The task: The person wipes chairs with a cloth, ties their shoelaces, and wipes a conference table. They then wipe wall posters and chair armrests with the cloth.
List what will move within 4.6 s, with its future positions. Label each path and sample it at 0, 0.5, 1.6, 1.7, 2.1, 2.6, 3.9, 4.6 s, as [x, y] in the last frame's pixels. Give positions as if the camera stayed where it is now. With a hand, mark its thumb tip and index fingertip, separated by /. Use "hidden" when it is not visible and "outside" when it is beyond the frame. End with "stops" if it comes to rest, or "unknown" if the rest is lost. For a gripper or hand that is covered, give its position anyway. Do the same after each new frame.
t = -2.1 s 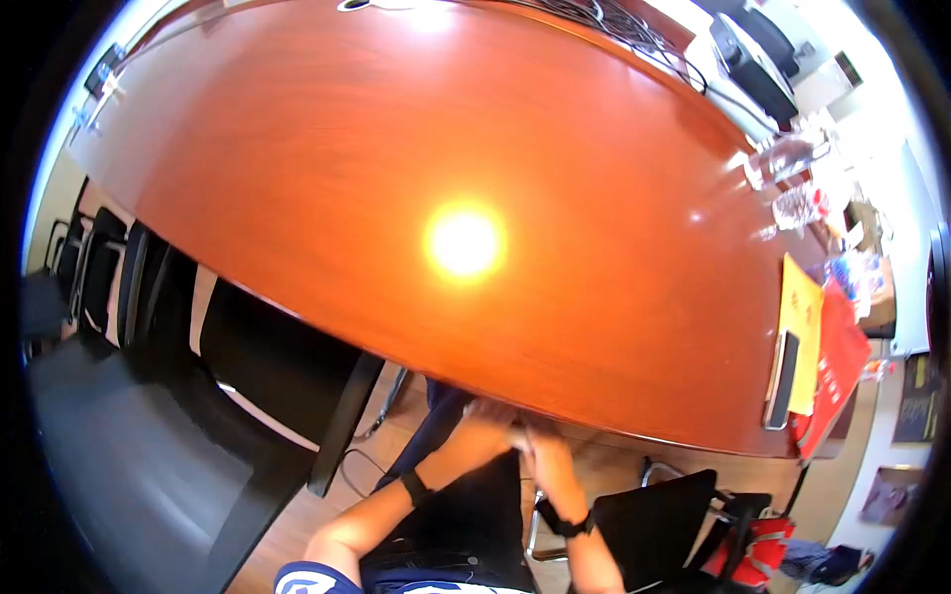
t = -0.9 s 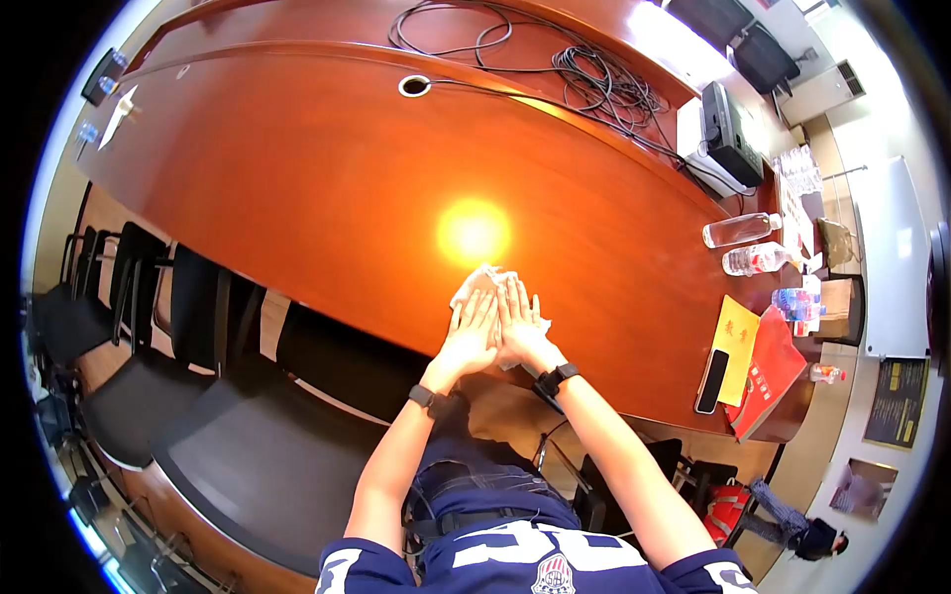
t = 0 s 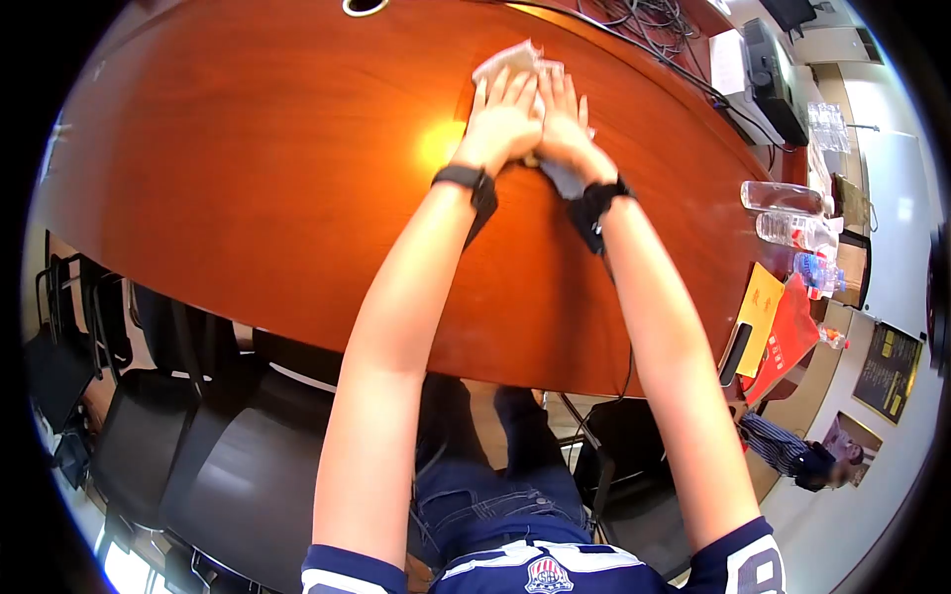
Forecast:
grey cloth: [530, 107] [573, 339] [439, 593] outside outside [217, 575] [103, 500] [210, 577]
left hand: [537, 112]/[530, 79] [572, 360]/[576, 324] outside outside outside [225, 576]/[212, 577] [104, 503]/[98, 499] [195, 559]/[189, 572]
right hand: [520, 121]/[539, 73] [570, 355]/[588, 318] [449, 583]/[416, 591] outside outside [224, 570]/[200, 571] [109, 498]/[103, 498] [201, 579]/[189, 583]

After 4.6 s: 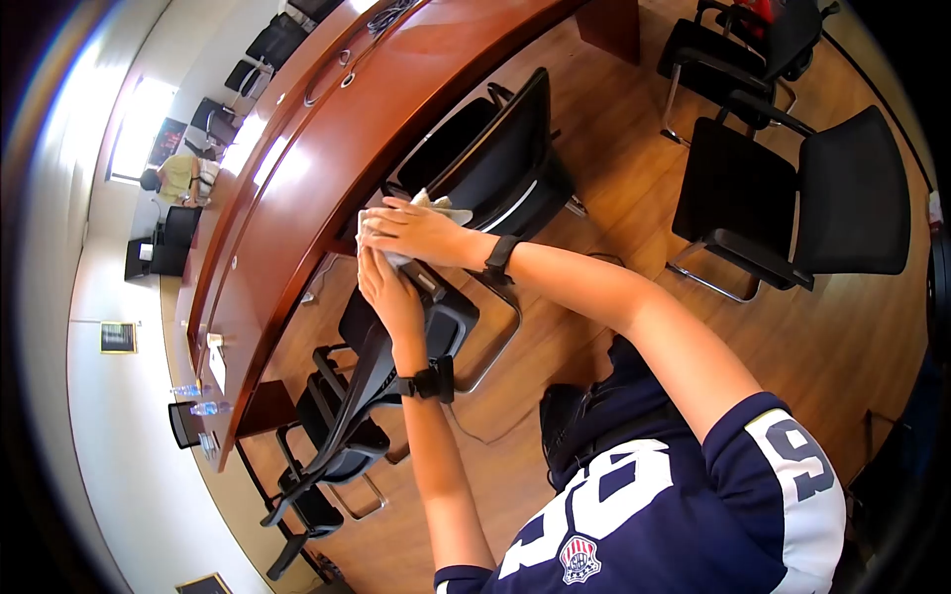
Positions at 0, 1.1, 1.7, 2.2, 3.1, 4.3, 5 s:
grey cloth: [404, 230] [644, 147] [809, 271] [786, 256] [723, 252] [801, 272] [750, 237]
left hand: [400, 273]/[374, 243] [627, 139]/[642, 124] [799, 276]/[812, 265] [774, 268]/[789, 251] [697, 241]/[701, 227] [784, 283]/[801, 273] [722, 235]/[732, 221]
right hand: [391, 246]/[365, 238] [648, 141]/[652, 121] [810, 282]/[818, 264] [788, 274]/[790, 246] [708, 232]/[710, 220] [798, 289]/[800, 269] [722, 240]/[732, 218]

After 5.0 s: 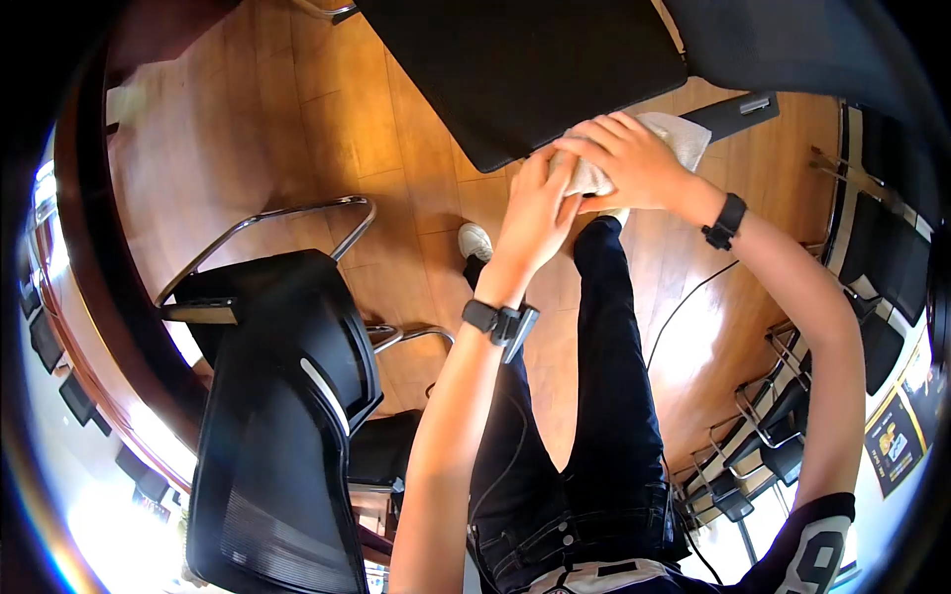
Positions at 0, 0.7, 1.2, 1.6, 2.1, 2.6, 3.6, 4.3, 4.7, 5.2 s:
grey cloth: [632, 153] [525, 188] [811, 316] [868, 375] [903, 371] [878, 395] [896, 408] [913, 420] [900, 443] [880, 436]
left hand: [573, 196]/[572, 151] [501, 238]/[486, 219] [804, 317]/[808, 310] [868, 368]/[873, 364] [897, 345]/[897, 349] [873, 393]/[871, 393] [898, 397]/[899, 400] [913, 422]/[917, 420] [901, 452]/[903, 453] [876, 428]/[876, 433]
right hand: [580, 202]/[564, 141] [540, 191]/[519, 186] [805, 332]/[817, 308] [860, 387]/[867, 380] [914, 387]/[914, 384] [880, 401]/[882, 402] [893, 419]/[895, 421] [913, 414]/[915, 420] [900, 448]/[900, 454] [881, 446]/[880, 456]

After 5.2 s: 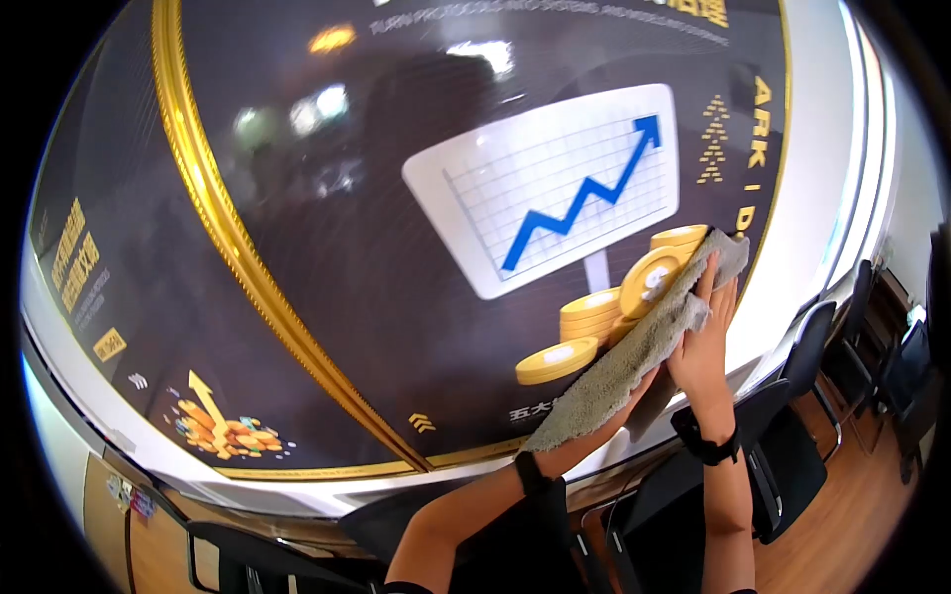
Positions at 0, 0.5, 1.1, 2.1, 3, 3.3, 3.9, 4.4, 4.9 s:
grey cloth: [639, 353] [485, 360] [181, 360] [240, 447] [521, 406] [618, 393] [572, 426] [380, 382] [140, 352]
left hand: [624, 376]/[642, 352] [495, 418]/[475, 388] [253, 425]/[204, 402] [330, 472]/[305, 449] [496, 451]/[508, 420] [584, 433]/[607, 409] [528, 460]/[543, 450] [353, 433]/[346, 417] [158, 370]/[121, 345]
right hand: [675, 313]/[714, 253] [496, 347]/[540, 250] [161, 380]/[126, 319] [223, 453]/[203, 439] [553, 383]/[603, 326] [657, 381]/[700, 351] [575, 426]/[634, 389] [387, 381]/[404, 285] [90, 308]/[65, 243]

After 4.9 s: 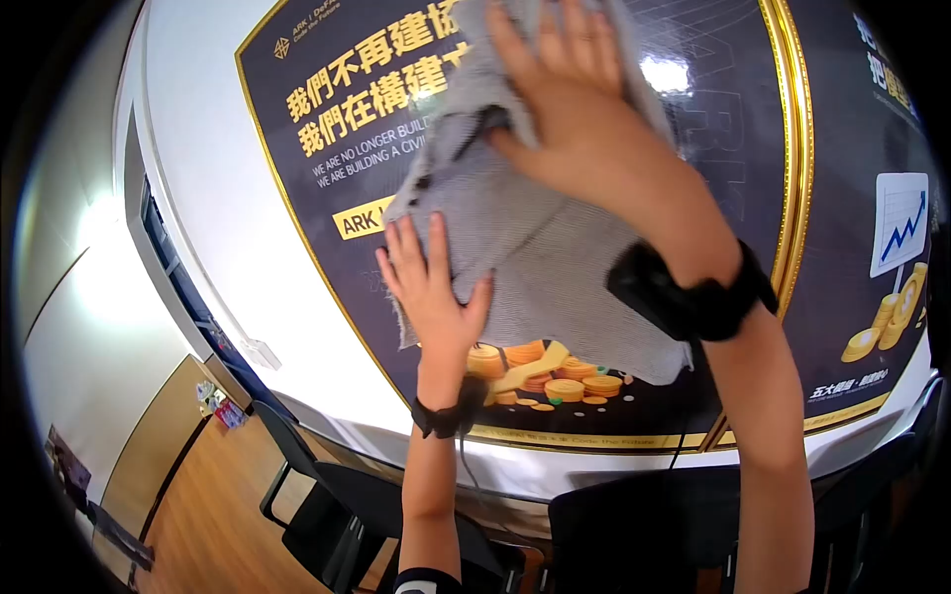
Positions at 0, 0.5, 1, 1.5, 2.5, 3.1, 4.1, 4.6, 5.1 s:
grey cloth: [535, 223] [364, 245] [438, 248] [678, 94] hidden [904, 279] [652, 389] [483, 359] [444, 413]
left hand: [480, 269]/[432, 215] [383, 321]/[343, 300] [499, 313]/[448, 277] [720, 223]/[676, 146] unknown
right hand: [495, 112]/outside [311, 216]/[288, 175] [382, 240]/[360, 211] [601, 30]/outside unknown

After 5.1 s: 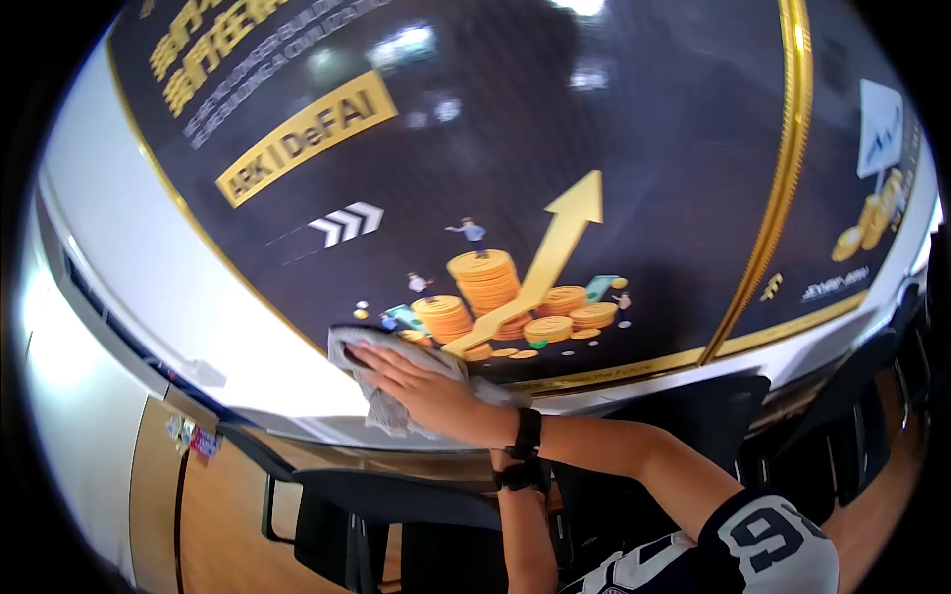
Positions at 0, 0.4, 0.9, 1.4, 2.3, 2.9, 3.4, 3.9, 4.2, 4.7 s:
grey cloth: [409, 386] [529, 372] [758, 331] [758, 379] [547, 465] [710, 395] [766, 388] [676, 417] [571, 463] [595, 440]
left hand: [505, 407]/[479, 404] [605, 404]/[587, 395] [740, 362]/[737, 341] [739, 396]/[751, 385] [548, 502]/[548, 480] [703, 413]/[716, 398] [757, 400]/[767, 386] [680, 433]/[681, 414] [579, 469]/[568, 456] [618, 459]/[609, 435]
right hand: [402, 388]/[357, 366] [538, 373]/[503, 347] [776, 320]/[812, 280] [782, 384]/[798, 363] [576, 462]/[562, 440] [737, 400]/[735, 387] [782, 400]/[793, 378] [710, 416]/[701, 391] [606, 449]/[586, 430] [623, 437]/[613, 417]

